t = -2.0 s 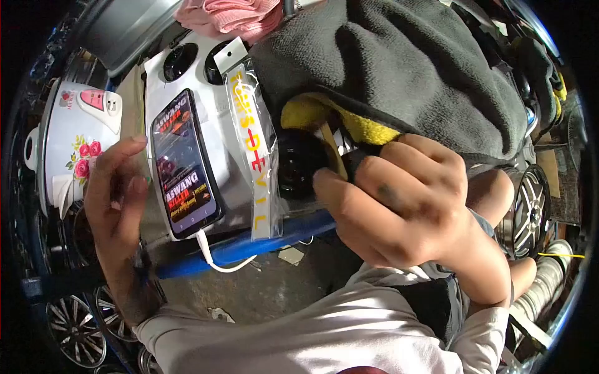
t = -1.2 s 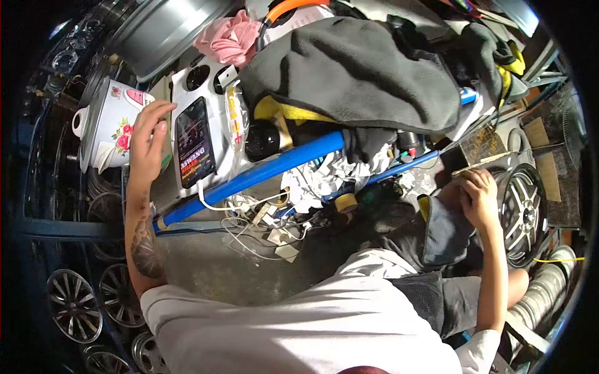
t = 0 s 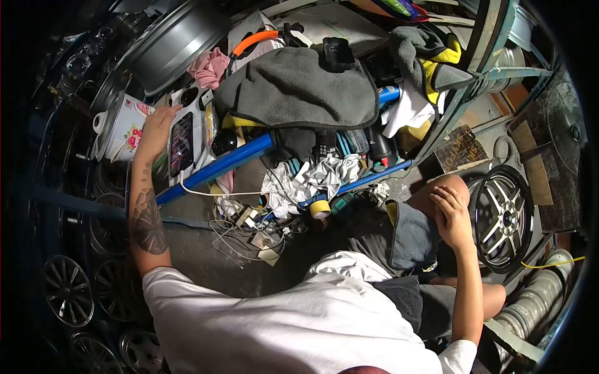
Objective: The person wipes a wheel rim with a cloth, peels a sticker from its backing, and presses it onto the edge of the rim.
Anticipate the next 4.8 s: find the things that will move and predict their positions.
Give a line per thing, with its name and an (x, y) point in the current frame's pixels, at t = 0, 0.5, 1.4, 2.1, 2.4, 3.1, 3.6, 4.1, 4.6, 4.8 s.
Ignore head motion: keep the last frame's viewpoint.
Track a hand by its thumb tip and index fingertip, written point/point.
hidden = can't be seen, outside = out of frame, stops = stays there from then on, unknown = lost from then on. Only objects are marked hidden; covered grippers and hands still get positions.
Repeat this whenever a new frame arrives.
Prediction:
left hand: (170, 109)/(178, 108) (144, 117)/(158, 119) (512, 209)/(503, 221) (470, 270)/(467, 277) (426, 292)/(420, 297) (403, 282)/(398, 281) (424, 296)/(414, 297) (418, 290)/(405, 287) (207, 113)/(195, 124) (211, 118)/(196, 125)
right hand: (441, 209)/(435, 196) (438, 206)/(431, 195) (427, 320)/(418, 317) (332, 367)/(328, 360) outside/(334, 369) (452, 284)/(448, 278) (413, 290)/(415, 279) (424, 259)/(430, 259) (441, 266)/(442, 262) (440, 267)/(441, 263)

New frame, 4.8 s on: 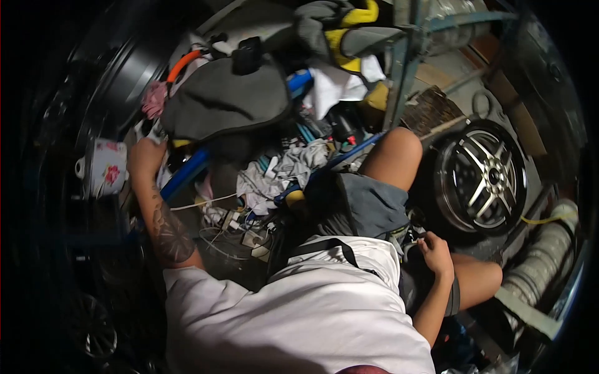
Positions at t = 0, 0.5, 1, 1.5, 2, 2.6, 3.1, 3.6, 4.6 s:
black and silver wheel rim: (483, 178) (483, 178) (483, 178) (483, 178) (482, 180) (476, 181) (473, 176) (470, 177) (481, 172)
sticker strip in clear packet: (161, 150) (261, 122) (389, 108) (468, 113) (464, 134) (461, 135) (482, 118) (458, 128) (474, 113)
left hand: (163, 142)/(154, 151) (161, 137)/(150, 141) (225, 43)/(230, 40) (475, 106)/(475, 111) (474, 128)/(474, 132) (472, 133)/(471, 138) (487, 112)/(485, 120) (466, 120)/(467, 128) (481, 107)/(482, 113)
right hand: (420, 240)/(422, 236) (428, 246)/(431, 242) (467, 252)/(471, 243) (517, 229)/(522, 230) (517, 210)/(513, 212) (515, 211)/(513, 210) (492, 224)/(490, 225) (510, 208)/(507, 207) (532, 202)/(525, 205)

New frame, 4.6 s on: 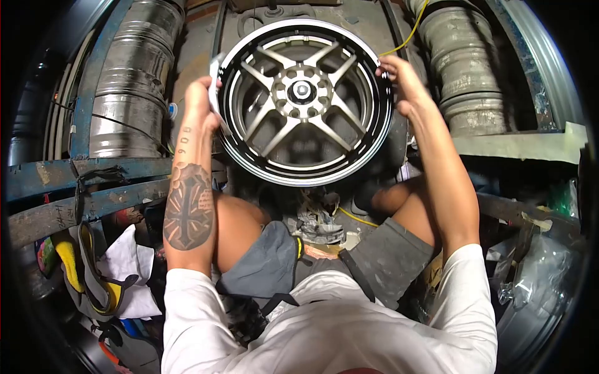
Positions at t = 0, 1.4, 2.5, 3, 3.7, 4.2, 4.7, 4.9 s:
black and silver wheel rim: (302, 100) (317, 101) (306, 92) (312, 127) (301, 92) (281, 71) (304, 91) (303, 92)
sticker strip in clear packet: (214, 92) (203, 106) (214, 70) (217, 106) (206, 80) (214, 63) (211, 74) (206, 81)
left hand: (211, 77)/(218, 80) (198, 87)/(213, 86) (209, 56)/(226, 53) (207, 94)/(220, 72) (190, 61)/(203, 50) (200, 63)/(216, 57) (200, 64)/(214, 56) (197, 67)/(208, 54)
right hand: (380, 58)/(378, 71) (386, 95)/(393, 90) (395, 80)/(397, 77) (389, 136)/(389, 117) (320, 249)/(323, 249) (316, 237)/(321, 237) (294, 210)/(299, 206) (347, 144)/(345, 135)

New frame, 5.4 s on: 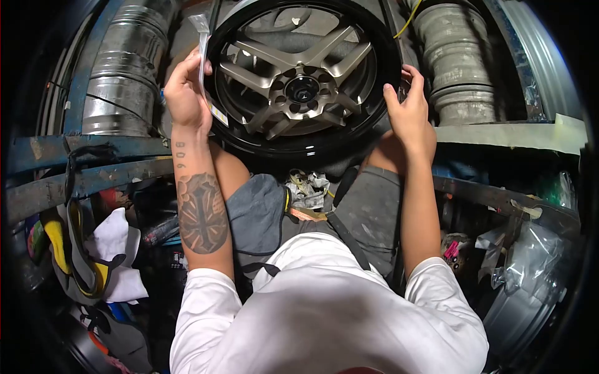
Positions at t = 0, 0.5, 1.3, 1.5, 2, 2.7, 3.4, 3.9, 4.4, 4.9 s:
black and silver wheel rim: (301, 82) (304, 84) (302, 86) (302, 88) (304, 85) (301, 88) (303, 88) (297, 93) (289, 82) (303, 84)
sticker strip in clear packet: (203, 65) (222, 65) (226, 66) (226, 67) (221, 65) (223, 67) (221, 68) (219, 73) (223, 62) (225, 64)
blue-gray and yellow cloth: (256, 215) (256, 215) (256, 215) (256, 215) (256, 215) (256, 215) (270, 210) (302, 318) (308, 339) (274, 344)
left hand: (193, 57)/(209, 41) (209, 58)/(227, 55) (210, 56)/(231, 54) (213, 56)/(232, 64) (209, 56)/(227, 59) (211, 56)/(227, 53) (211, 55)/(227, 54) (211, 59)/(227, 56) (215, 63)/(231, 75) (214, 59)/(228, 47)
right hand: (388, 86)/(406, 67) (335, 170)/(332, 138) (359, 163)/(351, 131) (337, 172)/(338, 136) (355, 165)/(347, 132) (352, 166)/(349, 134) (307, 200)/(290, 201) (345, 366)/(305, 364) outside/(324, 367) outside

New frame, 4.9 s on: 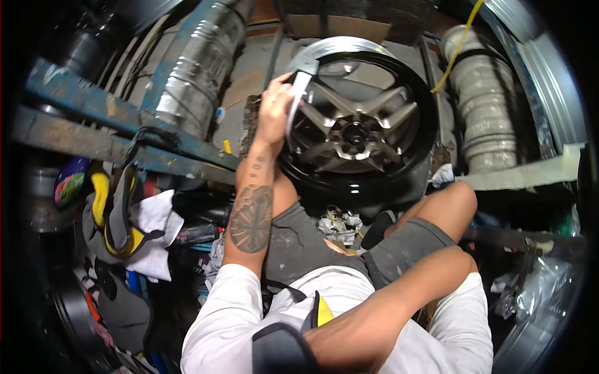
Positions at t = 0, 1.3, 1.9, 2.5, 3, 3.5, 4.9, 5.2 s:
black and silver wheel rim: (356, 123) (364, 125) (362, 126) (341, 128) (339, 124) (344, 122) (354, 122) (355, 122)
sticker strip in clear packet: (297, 95) (296, 99) (295, 100) (297, 92) (295, 89) (297, 83) (296, 95) (296, 95)
blue-gray and yellow cloth: (290, 341) (299, 308) (259, 301) (292, 321) stops
gray and yellow microfiber cloth: (112, 213) (112, 213) (112, 213) (112, 213) (112, 213) (155, 189) (390, 178) (371, 186)
left hand: (290, 90)/(300, 82) (290, 91)/(300, 84) (289, 92)/(299, 82) (289, 93)/(302, 98) (289, 88)/(302, 98) (289, 85)/(301, 95) stops
right hand: outside outside outside (155, 245)/(142, 228) (131, 200)/(113, 197) (176, 139)/(177, 133) (379, 189)/(380, 184) (373, 196)/(374, 189)

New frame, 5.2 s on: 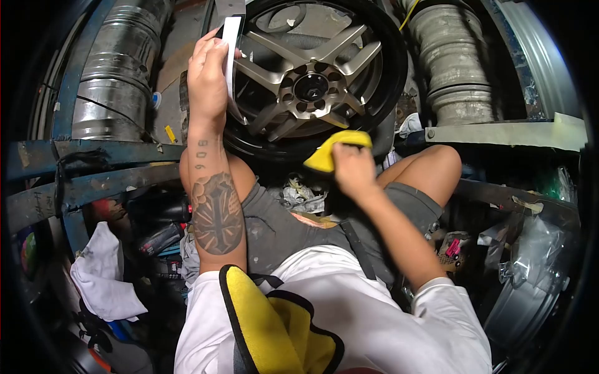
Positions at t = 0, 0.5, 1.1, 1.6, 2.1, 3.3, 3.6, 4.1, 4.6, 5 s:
sticker strip in clear packet: (229, 58) (228, 60) (227, 59) (223, 58) (233, 57) (229, 61) (221, 63) (205, 78) (245, 99) (304, 124)
gray and yellow microfiber cloth: (337, 150) (335, 149) (338, 156) (287, 157) (296, 155) (384, 237) stops
left hand: (220, 44)/(241, 54) (221, 44)/(238, 45) (218, 40)/(234, 34) (214, 37)/(230, 32) (222, 39)/(244, 45) (216, 47)/(239, 52) (208, 50)/(229, 56) (190, 61)/(207, 69) (236, 97)/(255, 101) (305, 122)/(308, 122)
right hand: (340, 160)/(340, 152) (342, 161)/(340, 155) (351, 167)/(345, 162) (299, 171)/(289, 164) (289, 163)/(286, 153) (426, 182)/(425, 160) (406, 78)/(419, 60) (409, 83)/(411, 67) (398, 82)/(407, 61) (317, 119)/(307, 108)

